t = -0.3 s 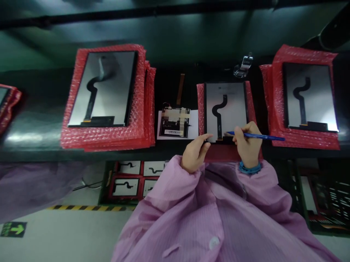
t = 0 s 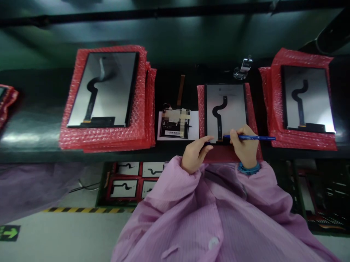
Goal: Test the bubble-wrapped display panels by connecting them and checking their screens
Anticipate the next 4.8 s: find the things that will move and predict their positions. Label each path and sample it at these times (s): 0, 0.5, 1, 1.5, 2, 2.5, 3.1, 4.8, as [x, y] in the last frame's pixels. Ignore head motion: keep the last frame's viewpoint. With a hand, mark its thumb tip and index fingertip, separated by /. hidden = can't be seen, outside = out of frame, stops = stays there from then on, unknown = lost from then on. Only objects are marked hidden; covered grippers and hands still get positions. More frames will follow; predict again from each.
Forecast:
blue marker pen: [250, 138] [250, 148] [239, 153] [260, 151] outside [348, 127] [254, 153] [250, 103]
small blue pen cap: [208, 143] [208, 147] [211, 151] [208, 151] [207, 146] [206, 147] [210, 149] hidden
left hand: [212, 147]/[214, 138] [209, 149]/[217, 144] [214, 156]/[219, 146] [211, 153]/[214, 142] [208, 148]/[212, 140] [209, 147]/[212, 141] [212, 150]/[214, 149] [180, 100]/[179, 81]
right hand: [231, 129]/[236, 140] [239, 139]/[240, 145] [222, 145]/[225, 152] [244, 140]/[240, 149] [331, 113]/[333, 125] [323, 116]/[325, 126] [241, 144]/[238, 152] unknown

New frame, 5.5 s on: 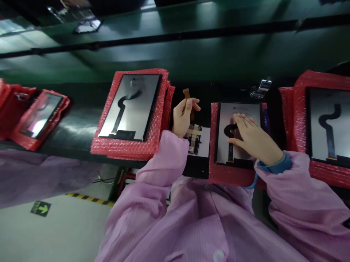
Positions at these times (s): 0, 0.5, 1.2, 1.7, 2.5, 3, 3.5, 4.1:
orange ribbon test cable: [189, 102] [199, 114] [208, 127] [209, 128] [209, 129] [205, 121] stops
left hand: [191, 97]/[198, 100] [207, 110]/[209, 115] [212, 129]/[210, 135] [212, 129]/[211, 136] [213, 131]/[212, 134] [206, 124]/[209, 122] [194, 153]/[197, 143] [196, 154]/[203, 145]
right hand: [227, 137]/[230, 116] [230, 124]/[243, 98] [218, 132]/[218, 137] [217, 132]/[217, 136] [215, 135]/[214, 137] [217, 132]/[213, 127] [233, 125]/[228, 116] [247, 137]/[243, 131]

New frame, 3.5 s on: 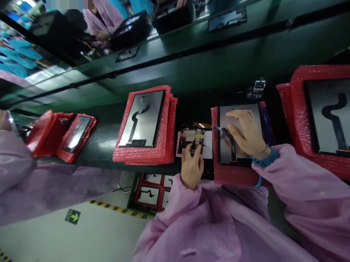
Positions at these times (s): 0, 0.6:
right hand: [229, 126]/[224, 118] [245, 136]/[240, 131]

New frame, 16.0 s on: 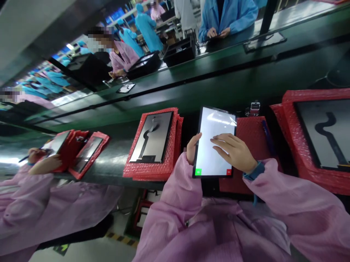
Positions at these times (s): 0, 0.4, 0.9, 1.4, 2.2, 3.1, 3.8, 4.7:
display panel with black flex cable: [216, 143] [214, 139] [215, 140] [222, 145] [235, 155] [245, 152] [245, 149] [241, 150]
orange ribbon test cable: hidden hidden hidden hidden [203, 135] [203, 135] [203, 135] [211, 146]
left hand: [200, 133]/[214, 131] [193, 134]/[207, 131] [195, 133]/[209, 127] [218, 129]/[226, 124] [200, 168]/[202, 161] [205, 170]/[205, 158] [218, 186]/[223, 175] [213, 148]/[213, 151]
right hand: [216, 147]/[207, 142] [229, 134]/[240, 111] [228, 132]/[245, 106] [246, 130]/[231, 112] [257, 143]/[227, 127] [249, 139]/[244, 130] [256, 144]/[255, 133] [220, 147]/[218, 148]

